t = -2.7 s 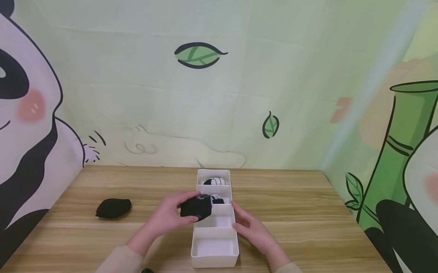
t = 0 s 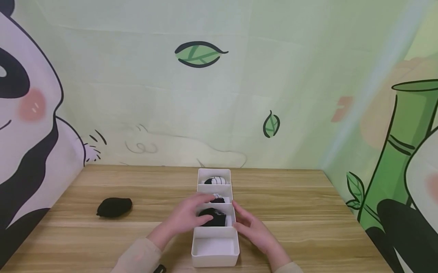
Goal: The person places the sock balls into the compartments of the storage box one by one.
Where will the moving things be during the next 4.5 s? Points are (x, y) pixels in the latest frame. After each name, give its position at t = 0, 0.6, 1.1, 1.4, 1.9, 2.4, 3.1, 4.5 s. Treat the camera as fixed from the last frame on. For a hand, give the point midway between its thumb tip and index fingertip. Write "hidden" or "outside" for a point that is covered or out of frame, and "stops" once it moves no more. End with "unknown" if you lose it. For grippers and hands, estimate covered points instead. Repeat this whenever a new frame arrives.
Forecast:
left hand: (212, 201) (201, 196) (187, 192) (177, 190) (156, 184) (137, 181) (126, 185) (124, 198)

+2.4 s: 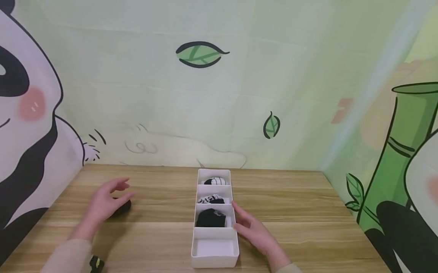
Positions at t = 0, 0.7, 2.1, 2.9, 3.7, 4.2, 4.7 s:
plain black sock ball: (116, 208) (116, 208) (112, 207) (112, 207) (116, 208) (123, 209) (129, 211)
left hand: (137, 182) (125, 185) (123, 199) (120, 201) (124, 201) (130, 202) (136, 202)

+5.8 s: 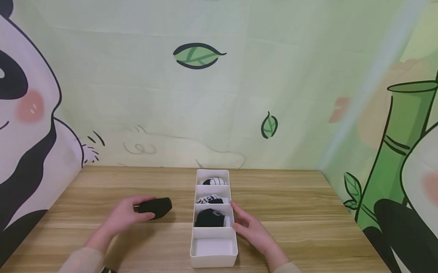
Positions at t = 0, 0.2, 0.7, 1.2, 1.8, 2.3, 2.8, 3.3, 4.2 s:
plain black sock ball: (154, 208) (159, 208) (173, 208) (186, 215) (203, 226) (211, 232) (214, 238) (215, 240) (212, 245)
left hand: (158, 200) (163, 200) (174, 201) (187, 208) (203, 216) (210, 223) (214, 227) (214, 230) (216, 230)

